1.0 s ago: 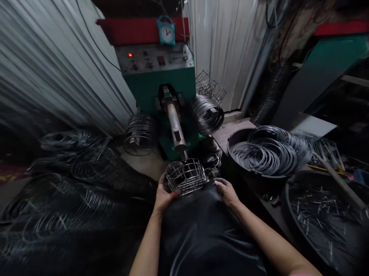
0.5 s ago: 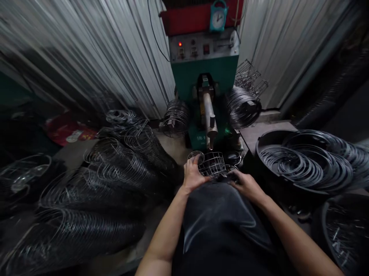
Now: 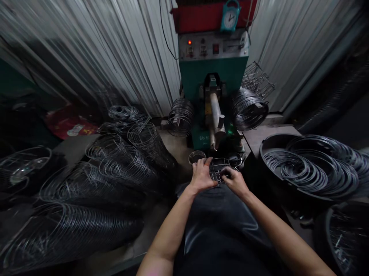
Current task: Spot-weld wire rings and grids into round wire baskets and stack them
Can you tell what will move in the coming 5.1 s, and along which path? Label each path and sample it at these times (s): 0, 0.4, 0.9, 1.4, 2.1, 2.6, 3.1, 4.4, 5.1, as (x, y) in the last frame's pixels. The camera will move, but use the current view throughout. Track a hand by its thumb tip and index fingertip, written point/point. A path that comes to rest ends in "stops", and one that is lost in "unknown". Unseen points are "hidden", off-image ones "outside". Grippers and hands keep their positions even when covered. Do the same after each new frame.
round wire grid basket: (218, 171) (219, 171) (218, 169) (216, 161) (215, 158) (213, 154) (209, 154) (218, 171) (215, 166)
left hand: (216, 182)/(213, 158) (215, 181)/(212, 157) (215, 177)/(214, 154) (215, 166)/(211, 145) (216, 160)/(210, 141) (215, 154)/(208, 137) (207, 164)/(195, 150) (214, 179)/(213, 166) (213, 172)/(213, 157)
right hand: (222, 175)/(220, 175) (221, 183)/(216, 176) (220, 175)/(214, 173) (218, 163)/(214, 163) (224, 162)/(224, 155) (237, 181)/(234, 180) (234, 191)/(231, 190) (221, 178)/(216, 174) (219, 169)/(214, 169)

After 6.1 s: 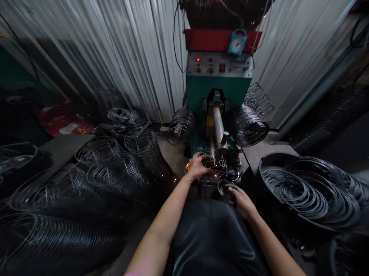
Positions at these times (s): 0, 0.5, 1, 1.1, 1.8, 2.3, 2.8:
round wire grid basket: (212, 169) (211, 175) (210, 182) (212, 189) (216, 190) (215, 180) (211, 175)
right hand: (228, 186)/(225, 185) (238, 210)/(237, 208) (227, 207)/(225, 202) (223, 205)/(222, 199) (219, 199)/(213, 196) (218, 183)/(213, 183) (218, 173)/(213, 171)

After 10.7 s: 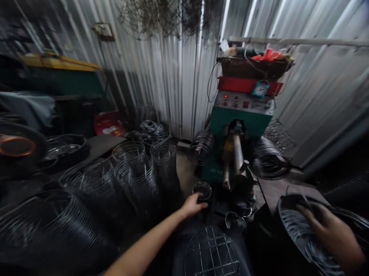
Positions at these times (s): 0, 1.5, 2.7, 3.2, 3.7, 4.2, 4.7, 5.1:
round wire grid basket: (211, 255) (211, 255) (213, 260) (211, 260) (213, 265) (215, 261) stops
large thin wire ring: (306, 205) (263, 251) hidden hidden hidden hidden hidden hidden
left hand: (206, 204)/(204, 195) (171, 194)/(172, 198) (194, 253)/(193, 235) outside/(191, 233) outside/(190, 237) (197, 247)/(197, 233) (194, 248)/(196, 233) outside/(192, 232)
right hand: (300, 210)/(300, 207) (294, 247)/(290, 234) (234, 255)/(230, 246) (234, 265)/(230, 251) (238, 264)/(234, 253) (239, 258)/(235, 246) (236, 258)/(232, 246) (236, 262)/(233, 250)

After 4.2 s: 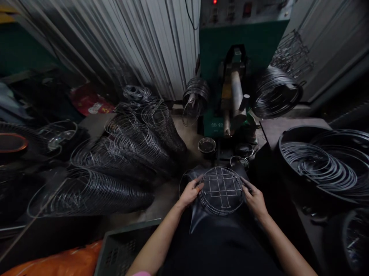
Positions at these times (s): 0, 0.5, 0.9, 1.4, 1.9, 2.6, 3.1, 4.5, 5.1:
round wire grid basket: (222, 190) (221, 190) (222, 191) (221, 193) (222, 193) (221, 191) (222, 191) (219, 193) (218, 199)
small wire ring with crossbars: (190, 186) (190, 186) (190, 186) (179, 167) (223, 174) (222, 189) (223, 188) hidden hidden
left hand: (206, 184)/(205, 176) (204, 185)/(205, 176) (213, 208)/(202, 176) (174, 164)/(174, 157) (202, 170)/(204, 162) (206, 184)/(206, 175) (222, 208)/(202, 175) (229, 176)/(227, 175) (227, 183)/(227, 177)
right hand: (242, 185)/(239, 178) (239, 186)/(236, 179) (240, 188)/(237, 181) (246, 183)/(241, 178) (242, 179)/(236, 174) (240, 182)/(235, 175) (239, 180)/(235, 175) outside (344, 246)/(338, 227)

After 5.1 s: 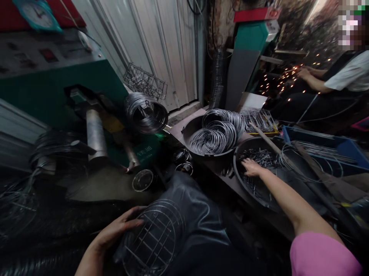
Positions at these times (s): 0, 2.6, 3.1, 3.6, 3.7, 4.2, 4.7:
round wire grid basket: (153, 239) (153, 248) (151, 255) (151, 251) (155, 247) (150, 252) (148, 244)
handful of short wire pieces: hidden (250, 170) (250, 172) (237, 166) (234, 165) (193, 186) (195, 179)
left hand: (143, 219)/(149, 208) (143, 232)/(148, 213) (135, 247)/(141, 221) (135, 244)/(142, 219) (136, 243)/(142, 218) (125, 258)/(127, 233) (127, 247)/(123, 225)
right hand: (246, 173)/(239, 164) (240, 164)/(239, 166) (243, 156)/(240, 159) unknown

